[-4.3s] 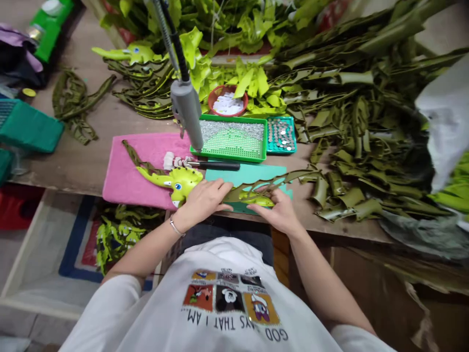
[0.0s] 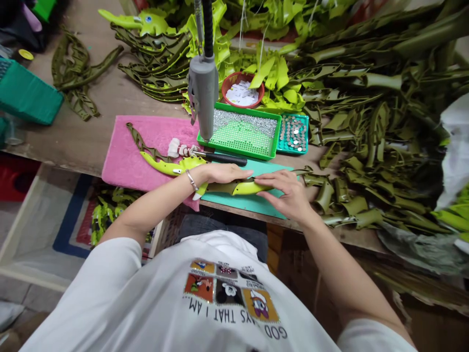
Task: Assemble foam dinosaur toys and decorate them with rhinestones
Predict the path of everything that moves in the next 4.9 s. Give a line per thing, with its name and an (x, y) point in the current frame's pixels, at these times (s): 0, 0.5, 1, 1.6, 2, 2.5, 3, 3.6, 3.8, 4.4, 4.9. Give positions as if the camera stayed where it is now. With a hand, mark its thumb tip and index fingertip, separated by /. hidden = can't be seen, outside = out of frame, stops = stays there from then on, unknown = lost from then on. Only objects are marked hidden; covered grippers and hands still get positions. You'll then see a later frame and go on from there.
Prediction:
green dinosaur toy bow: (201, 173) (201, 173) (200, 171) (201, 171) (200, 167) (202, 153) (199, 160) (200, 178) (206, 180) (235, 183) (233, 182)
lime green curved cover piece: (251, 188) (251, 188) (252, 185) (249, 185) (268, 179) (261, 177) (255, 175) (245, 189) (251, 190) (282, 188) (297, 184)
left hand: (256, 174)/(244, 188) (252, 196)/(237, 189) (247, 197)/(240, 190) (239, 197)/(242, 185) (225, 182)/(244, 159) (242, 170)/(251, 157) (245, 179)/(245, 166) (167, 179)/(176, 157) (176, 177)/(185, 161) (203, 183)/(221, 163) (252, 135)/(250, 127)
right hand: (258, 190)/(253, 183) (256, 191)/(252, 185) (276, 179)/(273, 184) (275, 178)/(274, 184) (241, 190)/(241, 180) (244, 176)/(239, 172) (270, 181)/(265, 173) (240, 198)/(240, 179) (244, 192)/(241, 181) (261, 135)/(248, 132) (258, 127)/(253, 128)

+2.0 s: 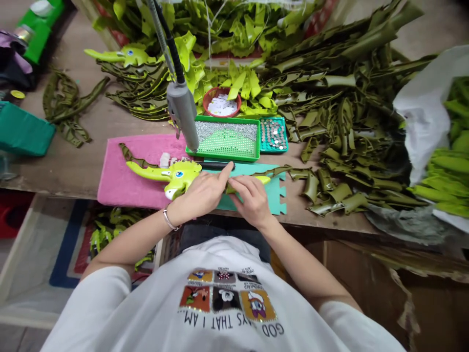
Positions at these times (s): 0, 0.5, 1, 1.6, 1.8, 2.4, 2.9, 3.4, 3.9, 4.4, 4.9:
green dinosaur toy bow: (192, 177) (193, 164) (191, 170) (194, 188) (200, 188) (227, 188) stops
lime green curved cover piece: (258, 180) (252, 179) (247, 178) (239, 193) (244, 192) (272, 186) (286, 182) stops
handful of small silver screws: hidden hidden hidden hidden hidden hidden hidden (236, 134) (233, 132) (222, 148) (209, 168)
left hand: (217, 187)/(231, 165) (230, 174)/(237, 162) (234, 182)/(233, 171) (162, 193)/(168, 170) (170, 190)/(178, 173) (196, 191)/(210, 170) (235, 141)/(233, 135) unknown
right hand: (232, 193)/(229, 184) (233, 179)/(227, 177) (259, 181)/(253, 175) (233, 201)/(230, 183) (236, 195)/(232, 184) (244, 140)/(233, 139) (242, 134)/(238, 135) (240, 130)/(235, 128) (238, 126)/(237, 122) (236, 168)/(239, 166) (233, 176)/(231, 176)

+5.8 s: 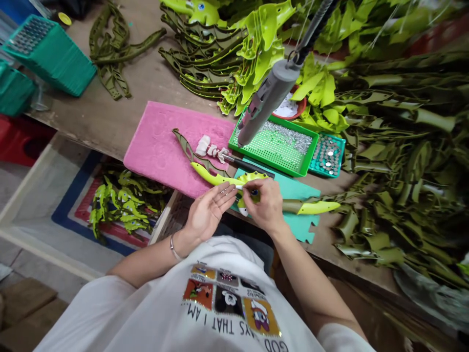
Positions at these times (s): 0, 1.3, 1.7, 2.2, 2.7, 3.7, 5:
handful of small silver screws: (226, 192) (200, 194) (189, 183) (186, 182) (184, 181) (240, 203) hidden
left hand: (217, 188)/(227, 184) (197, 185)/(204, 175) (181, 180)/(187, 167) (182, 179)/(186, 167) (176, 179)/(183, 167) (233, 196)/(241, 190) (273, 204)/(269, 194)
right hand: (246, 189)/(246, 187) (207, 182)/(207, 182) (198, 172)/(197, 166) (194, 178)/(193, 169) (198, 167)/(199, 160) (252, 205)/(258, 204) (310, 210)/(321, 214)

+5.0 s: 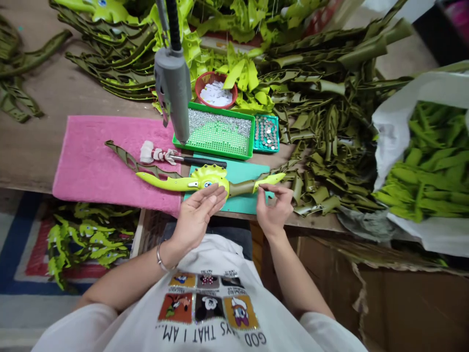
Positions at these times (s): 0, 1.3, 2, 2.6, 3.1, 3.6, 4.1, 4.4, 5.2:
green dinosaur toy bow: (217, 182) (214, 187) (208, 180) (203, 180) (202, 180) (199, 196) (192, 199) (201, 194) (203, 190)
lime green curved cover piece: (270, 180) hidden (263, 185) (260, 186) (262, 184) (264, 186) (262, 184) (270, 181) (273, 180)
gray electric screwdriver: (173, 93) (167, 93) (110, 137) (103, 150) (109, 155) (160, 167) (167, 163) (192, 169) (235, 170)
left hand: (220, 194)/(217, 185) (169, 186)/(154, 181) (175, 180)/(162, 179) (173, 181)/(159, 179) (176, 182)/(161, 181) (172, 180)/(163, 182) (165, 181)/(160, 182) (171, 180)/(160, 179) (172, 179)/(159, 177)
right hand: (259, 188)/(268, 189) (164, 138)/(168, 107) (101, 156)/(116, 142) (97, 170)/(114, 159) (106, 179)/(116, 174) (156, 176)/(158, 163) (152, 187)/(160, 175) (179, 172)/(186, 161) (205, 170)/(210, 169)

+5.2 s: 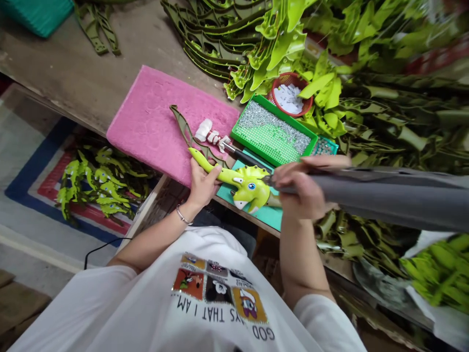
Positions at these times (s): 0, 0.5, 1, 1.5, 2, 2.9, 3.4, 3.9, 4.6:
green dinosaur toy bow: (256, 189) (262, 187) (265, 192) (258, 185) (255, 179) (251, 183) (249, 180) (249, 173) (240, 177)
lime green curved cover piece: (316, 204) (324, 205) hidden hidden hidden (299, 203) (302, 198) (307, 193) (293, 195)
gray electric screwdriver: (377, 197) (356, 183) (403, 222) (324, 217) (321, 215) (390, 231) (353, 214) (372, 150) (374, 148)
left hand: (223, 165)/(206, 157) (223, 165)/(205, 157) (223, 184)/(198, 163) (246, 201)/(240, 194) (243, 199)/(241, 194) (229, 193)/(231, 184) (227, 192)/(229, 183) (243, 198)/(242, 170) (241, 194)/(254, 160)
right hand: (292, 174)/(292, 175) (292, 173)/(299, 172) (333, 194)/(332, 188) (262, 204)/(255, 213) (264, 204)/(272, 191) (326, 206)/(320, 211) (296, 205)/(303, 199) (328, 136)/(327, 140) (330, 136)/(328, 142)

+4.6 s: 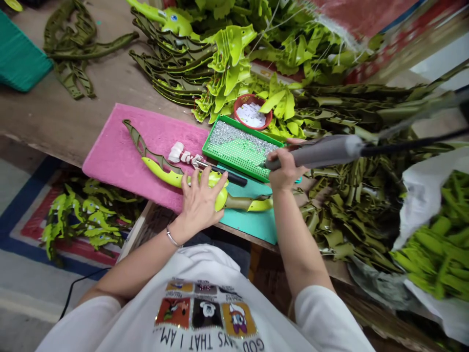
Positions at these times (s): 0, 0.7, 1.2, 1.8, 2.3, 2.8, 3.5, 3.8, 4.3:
green dinosaur toy bow: (214, 192) (214, 191) (199, 186) stops
lime green curved cover piece: (260, 204) (252, 203) (246, 202) stops
gray electric screwdriver: (319, 154) (284, 209) (345, 192) (313, 153) (345, 168) (291, 187) (333, 159) (323, 158) (320, 157)
left hand: (220, 208)/(226, 174) (225, 205)/(226, 174) (206, 205)/(211, 170) (231, 214)/(229, 183) (230, 207)/(226, 184) (231, 206)/(228, 185) (231, 205)/(227, 183) (231, 205)/(226, 183) (227, 205)/(245, 190)
right hand: (282, 147)/(284, 151) (233, 203)/(242, 199) (281, 181)/(288, 173) (280, 148)/(286, 146) (288, 159)/(288, 163) (245, 186)/(249, 180) (295, 150)/(301, 150) (288, 150)/(296, 150) (287, 150)/(295, 151)

